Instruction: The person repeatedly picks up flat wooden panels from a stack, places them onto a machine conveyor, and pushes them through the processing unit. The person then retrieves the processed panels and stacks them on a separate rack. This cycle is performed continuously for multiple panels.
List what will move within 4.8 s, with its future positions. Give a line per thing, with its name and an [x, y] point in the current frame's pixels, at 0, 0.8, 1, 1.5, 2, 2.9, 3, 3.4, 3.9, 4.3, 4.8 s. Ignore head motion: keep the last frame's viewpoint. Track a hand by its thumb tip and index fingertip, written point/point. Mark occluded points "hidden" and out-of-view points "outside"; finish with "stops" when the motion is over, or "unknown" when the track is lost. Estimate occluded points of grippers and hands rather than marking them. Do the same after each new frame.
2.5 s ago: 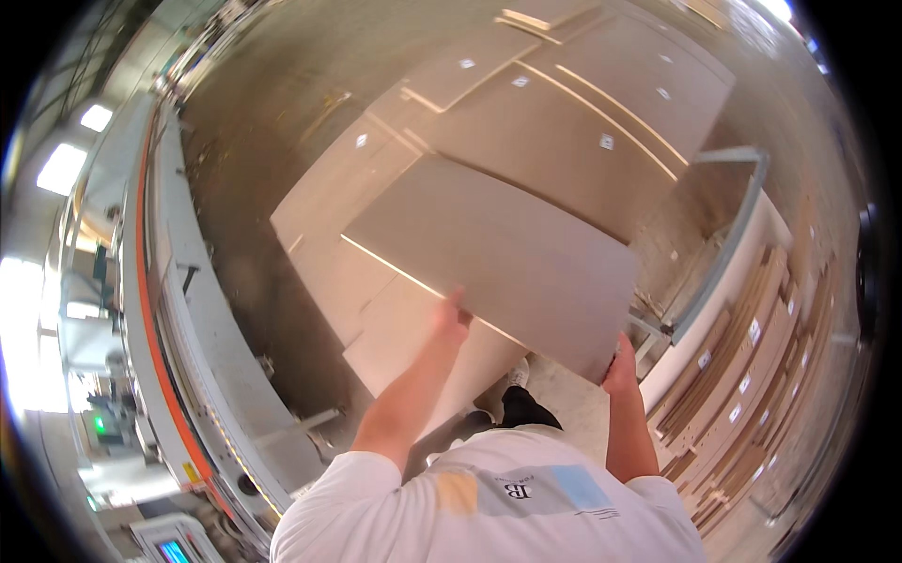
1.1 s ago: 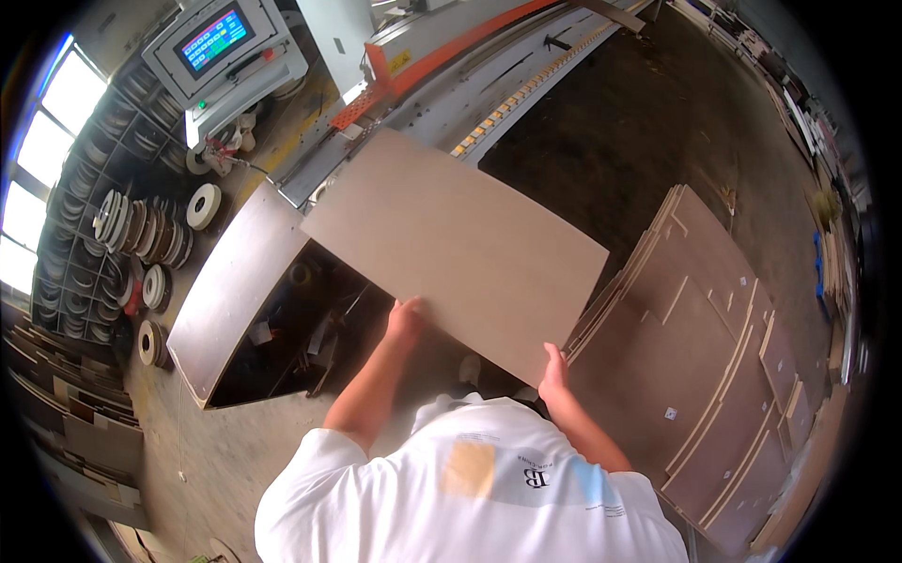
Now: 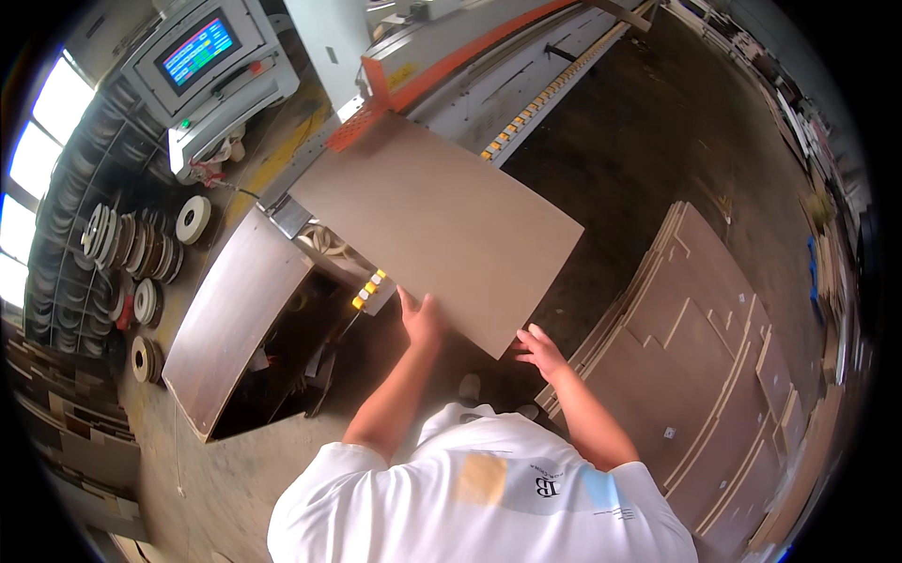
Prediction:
short brown wooden panel: [440, 228] [618, 43] stops
wide brown wooden panel: [637, 405] [637, 405] [637, 405] [637, 405] [642, 409] [662, 445] [653, 440] [640, 431] [639, 431] [636, 430] [555, 464]
left hand: [431, 298]/[400, 288] [494, 246]/[483, 232] [640, 347]/[646, 338] [751, 562]/[752, 562] [711, 534]/[715, 533] [627, 440]/[620, 439] [623, 429]/[614, 431] [589, 386]/[577, 383] [598, 373]/[587, 375] [535, 367]/[527, 358] [395, 384]/[401, 371]
right hand: [521, 331]/[519, 327] [532, 498]/[525, 497] [529, 491]/[532, 489] [631, 484]/[625, 485] [658, 493]/[642, 504] [619, 474]/[615, 483] [606, 472]/[602, 477] [646, 494]/[638, 497] [666, 490]/[651, 495] [676, 500]/[673, 490] [744, 458]/[734, 451]

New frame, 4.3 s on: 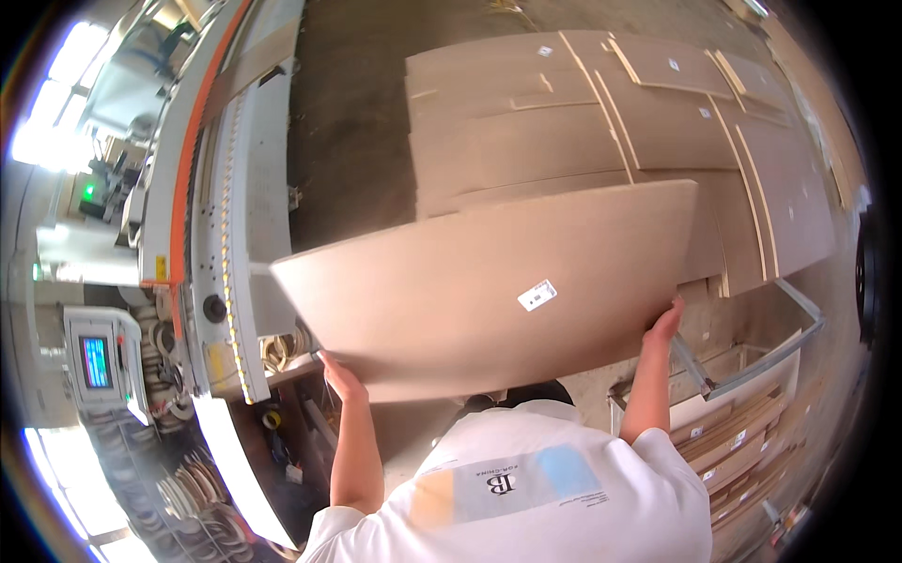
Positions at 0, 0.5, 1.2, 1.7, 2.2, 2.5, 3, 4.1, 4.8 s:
wide brown wooden panel: [500, 296] [377, 427] [268, 394] [253, 363] [247, 359] [234, 360] [221, 357] [283, 150] [283, 150]
left hand: [318, 351]/[333, 342] [293, 428]/[289, 417] [282, 416]/[283, 403] [274, 380]/[280, 365] [273, 415]/[281, 400] [253, 419]/[252, 413] [246, 409]/[242, 401] [274, 354]/[281, 350] [349, 357]/[356, 356]
right hand: [678, 295]/[667, 285] [573, 239]/[518, 257] [309, 298]/[303, 311] [322, 316]/[325, 301] [346, 347]/[354, 336] [335, 344]/[345, 337] [309, 352]/[322, 345] [395, 368]/[404, 368] [505, 351]/[504, 358]

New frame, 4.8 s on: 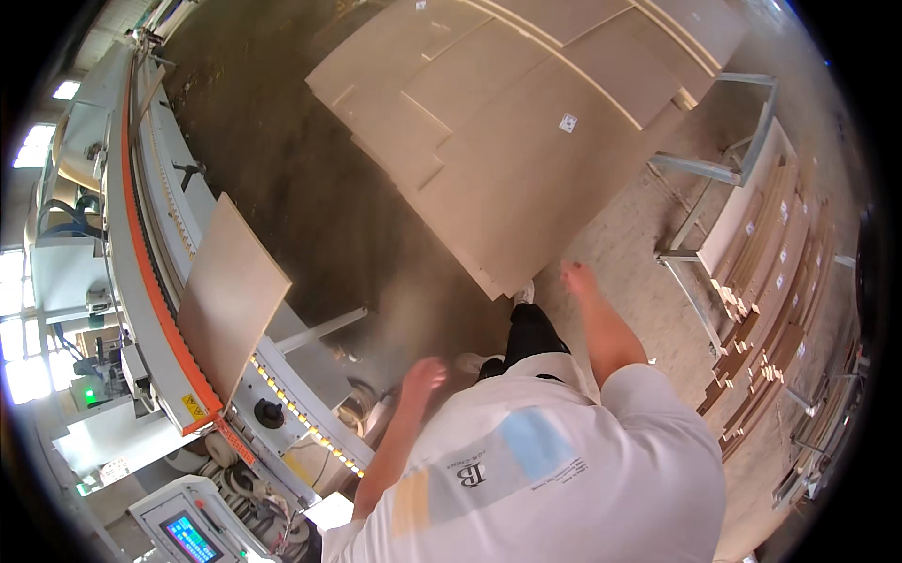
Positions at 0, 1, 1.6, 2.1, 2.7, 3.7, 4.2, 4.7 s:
long brown wooden panel: [524, 176] [540, 159] [532, 184] [506, 226] [408, 320] [680, 38] outside [282, 252]
left hand: [434, 364]/[437, 359] [498, 280]/[492, 289] [482, 299]/[481, 302] [433, 352]/[436, 354] [296, 435]/[308, 435] [499, 49]/[469, 30] [520, 75]/[501, 70] [401, 353]/[408, 315]
right hand: [561, 263]/[564, 271] [564, 241]/[568, 250] [561, 269]/[565, 274] [516, 332]/[523, 341] [506, 363]/[497, 327] [664, 220]/[669, 209] [696, 209]/[700, 203] [485, 114]/[501, 92]

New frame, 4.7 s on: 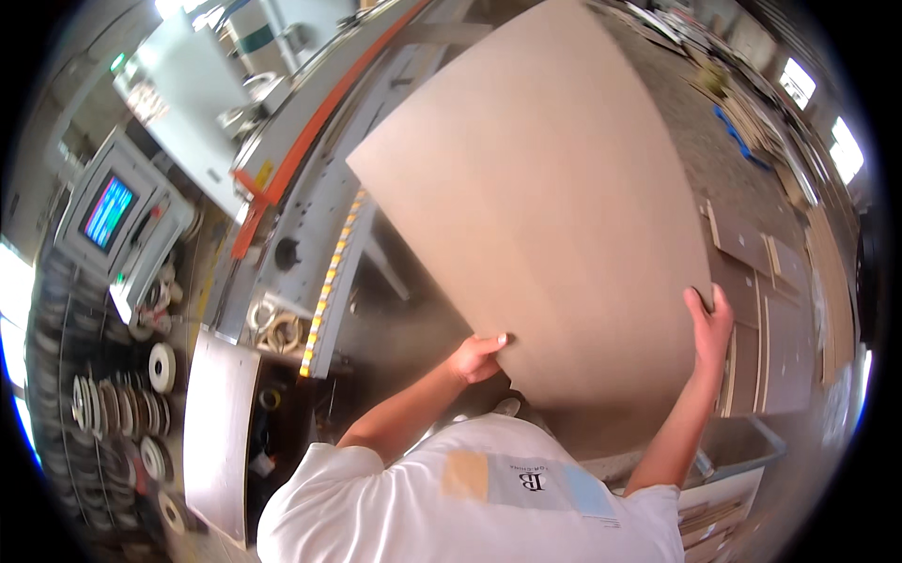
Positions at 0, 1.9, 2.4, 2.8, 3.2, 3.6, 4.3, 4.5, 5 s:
long brown wooden panel: [557, 218] [345, 318] [376, 261] [450, 48] stops
narrow brown wooden panel: [699, 316] [699, 316] [699, 316] [699, 316] [699, 316] [699, 316] [700, 317] [688, 321] [652, 335]
left hand: [504, 338]/[522, 327] [347, 380]/[316, 373] [358, 329]/[330, 327] [383, 320]/[383, 311] [438, 383]/[442, 380] [463, 376]/[462, 373] [470, 388]/[470, 386] [483, 377]/[480, 375] [459, 367]/[458, 364]
right hand: [690, 289]/[697, 289] [484, 394]/[492, 388] [491, 330]/[500, 330] [491, 349]/[496, 354] [534, 448]/[530, 453] [602, 410]/[598, 414] [659, 379]/[652, 392] [632, 377]/[625, 391] [553, 426]/[549, 434]

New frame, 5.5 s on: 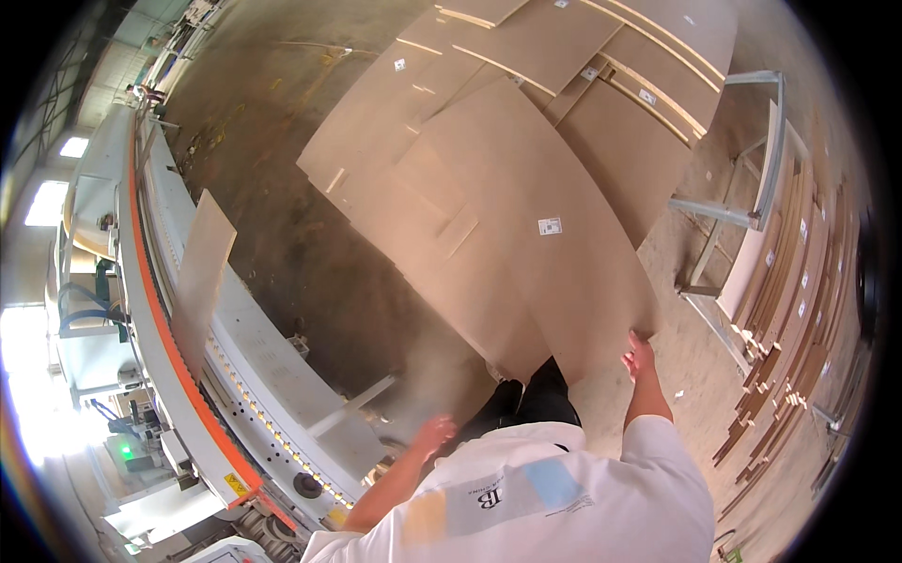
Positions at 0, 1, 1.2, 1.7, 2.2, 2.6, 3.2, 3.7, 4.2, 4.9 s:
narrow brown wooden panel: [533, 229] [518, 254] [513, 274] [400, 395] [373, 493] [382, 464] [395, 441] [394, 448] [377, 477] [376, 482]
left hand: [449, 424]/[452, 418] [468, 225]/[463, 231] [457, 276]/[451, 284] [444, 425]/[438, 409] [420, 502]/[416, 488] [372, 552]/[376, 547] outside outside outside [462, 562]/[459, 559]
right hand: [631, 332]/[633, 333] [651, 368]/[648, 354] [661, 354]/[661, 337] [623, 307]/[604, 315] [513, 369]/[513, 367] [461, 390]/[470, 383] [472, 388]/[489, 375] [470, 393]/[481, 382] [461, 414]/[477, 397] [469, 393]/[479, 393]

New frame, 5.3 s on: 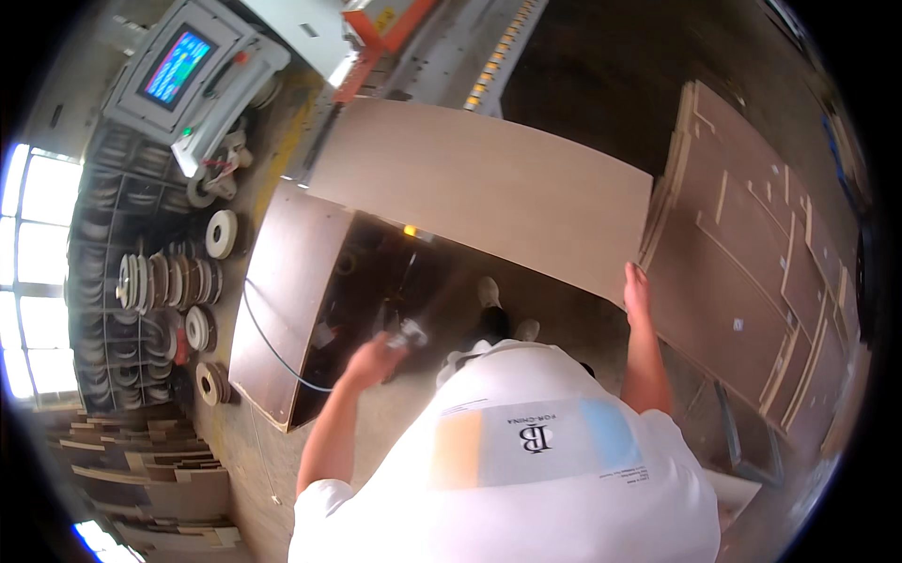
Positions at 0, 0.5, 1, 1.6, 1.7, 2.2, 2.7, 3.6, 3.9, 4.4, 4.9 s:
narrow brown wooden panel: [486, 190] [472, 185] [482, 181] [399, 163] [391, 158] [405, 119] [464, 30] [646, 34] stops
metal spray gun with long nozzle and hose: [407, 335] [306, 302] [457, 325] [365, 218] [360, 216] [373, 187] [404, 118] [546, 233] [558, 283] [582, 344] [497, 336]
left hand: [401, 349]/[391, 344] [315, 308]/[319, 320] [449, 342]/[444, 322] [393, 232]/[392, 226] [390, 229]/[389, 220] [397, 204]/[399, 196] [420, 141]/[422, 139] [527, 245]/[513, 242] [541, 284]/[528, 280] [566, 343]/[550, 325] [475, 337]/[462, 319]
right hand: [631, 265]/[630, 264] [633, 257]/[630, 264] [637, 263]/[629, 270] [600, 290]/[606, 292] [596, 288]/[603, 291] [602, 255]/[612, 260] [615, 185]/[625, 196] [573, 383]/[565, 382] [540, 410]/[534, 410] [573, 409]/[568, 406] [611, 376]/[602, 378]

